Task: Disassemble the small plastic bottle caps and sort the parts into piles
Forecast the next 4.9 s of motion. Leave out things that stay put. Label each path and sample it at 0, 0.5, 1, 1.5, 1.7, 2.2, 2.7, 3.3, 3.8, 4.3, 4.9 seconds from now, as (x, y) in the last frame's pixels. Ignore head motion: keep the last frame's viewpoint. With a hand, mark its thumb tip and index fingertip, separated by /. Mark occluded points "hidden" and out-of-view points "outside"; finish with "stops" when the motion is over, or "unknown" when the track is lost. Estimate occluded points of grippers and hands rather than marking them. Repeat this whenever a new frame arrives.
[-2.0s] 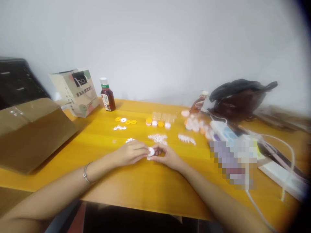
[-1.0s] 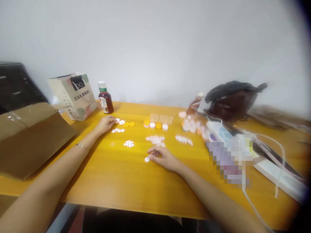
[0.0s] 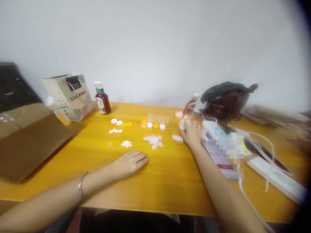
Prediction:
white and teal round cap base: hidden hidden (150, 151) (145, 160) (145, 159) (145, 157) (144, 158) (145, 160) stops
clear plastic cap cover: hidden hidden (151, 147) (146, 155) (147, 155) (145, 154) (144, 156) (145, 158) stops
left hand: (143, 163)/(150, 160) (144, 164)/(148, 163) (116, 132)/(115, 133) (117, 132)/(115, 132) (128, 138)/(128, 138) (146, 164)/(142, 158) (145, 164)/(139, 158) (142, 168)/(141, 161) (144, 167)/(140, 159) (147, 168)/(141, 160) (146, 169)/(141, 160)
right hand: (183, 128)/(186, 122) (183, 126)/(185, 124) (152, 149)/(150, 142) (146, 162)/(145, 153) (146, 162)/(146, 152) (143, 160)/(147, 151) (140, 159)/(149, 159) (142, 162)/(145, 159) (144, 164)/(151, 161) (142, 160)/(150, 160) (147, 165)/(144, 159)

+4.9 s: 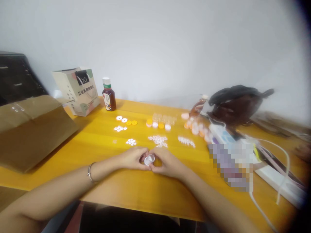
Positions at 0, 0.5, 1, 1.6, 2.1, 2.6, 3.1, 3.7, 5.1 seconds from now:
clear plastic cap cover: (151, 158) (151, 158) (151, 157) (150, 158) (150, 158) (149, 158) (158, 147) (159, 145) (151, 116)
left hand: (150, 169)/(145, 160) (149, 168)/(148, 159) (149, 169)/(146, 160) (149, 168)/(148, 159) (147, 168)/(147, 160) (149, 170)/(151, 157) (151, 173)/(149, 160) (159, 147)/(159, 141) (149, 152)/(154, 148)
right hand: (152, 165)/(149, 159) (148, 163)/(149, 156) (147, 163)/(149, 154) (149, 165)/(147, 157) (149, 165)/(147, 158) (147, 166)/(146, 156) (154, 152)/(155, 148) (154, 151)/(160, 141) (154, 169)/(153, 155)

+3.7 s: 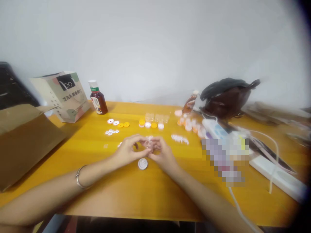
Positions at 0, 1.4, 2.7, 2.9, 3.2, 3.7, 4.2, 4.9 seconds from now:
clear plastic cap cover: (149, 146) (142, 116) stops
small white inner cap mechanism: (142, 163) (142, 163) (140, 152) (141, 153) (144, 152) (142, 154) stops
left hand: (149, 148)/(149, 142) (140, 154)/(145, 149) (141, 154)/(142, 152) (143, 156)/(141, 154) (144, 158)/(146, 152) (142, 157)/(143, 152) (142, 157)/(143, 151) (141, 158)/(144, 154)
right hand: (145, 152)/(150, 141) (146, 171)/(145, 157) (144, 164)/(142, 156) (145, 157)/(144, 158) (146, 158)/(144, 159) (145, 156)/(144, 158) (144, 155)/(144, 154) (145, 156)/(141, 155)

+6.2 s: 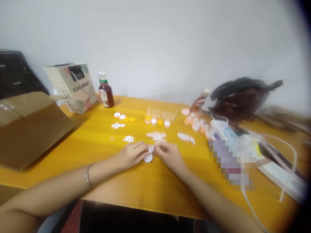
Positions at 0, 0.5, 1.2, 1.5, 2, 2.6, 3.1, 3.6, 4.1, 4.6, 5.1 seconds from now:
small white inner cap mechanism: (150, 149) (148, 146) (146, 146) (145, 143) (146, 144) (146, 144) (150, 150) stops
tiny white plastic ring: hidden (152, 146) (167, 133) (169, 132) (167, 138) hidden hidden hidden hidden hidden hidden
left hand: (147, 152)/(149, 150) (146, 150)/(150, 144) (145, 149)/(147, 143) (145, 148)/(146, 142) (146, 149)/(147, 142) (145, 146)/(152, 139) (148, 151)/(150, 146) (148, 150)/(148, 155) stops
right hand: (154, 147)/(151, 151) (153, 145)/(152, 145) (169, 133)/(168, 134) (171, 131)/(171, 133) (168, 137)/(168, 138) (165, 135)/(166, 138) (152, 153)/(150, 151) (152, 155)/(148, 151) (152, 151)/(154, 155) (152, 150)/(153, 158) (155, 149)/(154, 158)

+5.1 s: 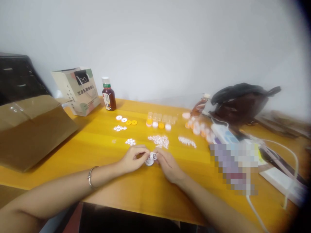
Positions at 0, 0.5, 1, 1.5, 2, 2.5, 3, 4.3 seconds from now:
small white inner cap mechanism: (152, 155) (150, 152) (150, 152) (144, 144) (146, 144) (147, 147) (150, 156) (180, 139)
left hand: (150, 152)/(149, 160) (150, 151)/(149, 157) (149, 151)/(148, 158) (143, 144)/(144, 150) (144, 143)/(145, 149) (145, 146)/(146, 151) (149, 153)/(148, 159) (149, 158)/(149, 156)
right hand: (157, 152)/(155, 161) (153, 152)/(154, 159) (153, 152)/(158, 161) (152, 158)/(158, 166) (166, 139)/(165, 139) (166, 139)/(164, 139) (153, 156)/(150, 157) (183, 138)/(186, 140)

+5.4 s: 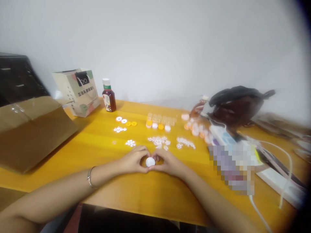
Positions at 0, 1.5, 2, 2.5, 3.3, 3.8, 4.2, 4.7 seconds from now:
left hand: (149, 170)/(151, 159) (149, 169)/(151, 160) (149, 170)/(152, 159) (148, 167)/(150, 162) (152, 166)/(153, 165) (153, 164)/(151, 167) (150, 163)/(149, 164) (143, 150)/(142, 151)
right hand: (150, 169)/(152, 161) (155, 124)/(158, 122) (153, 158)/(155, 155) (152, 171)/(152, 160) (150, 170)/(153, 160) (150, 169)/(154, 161) stops

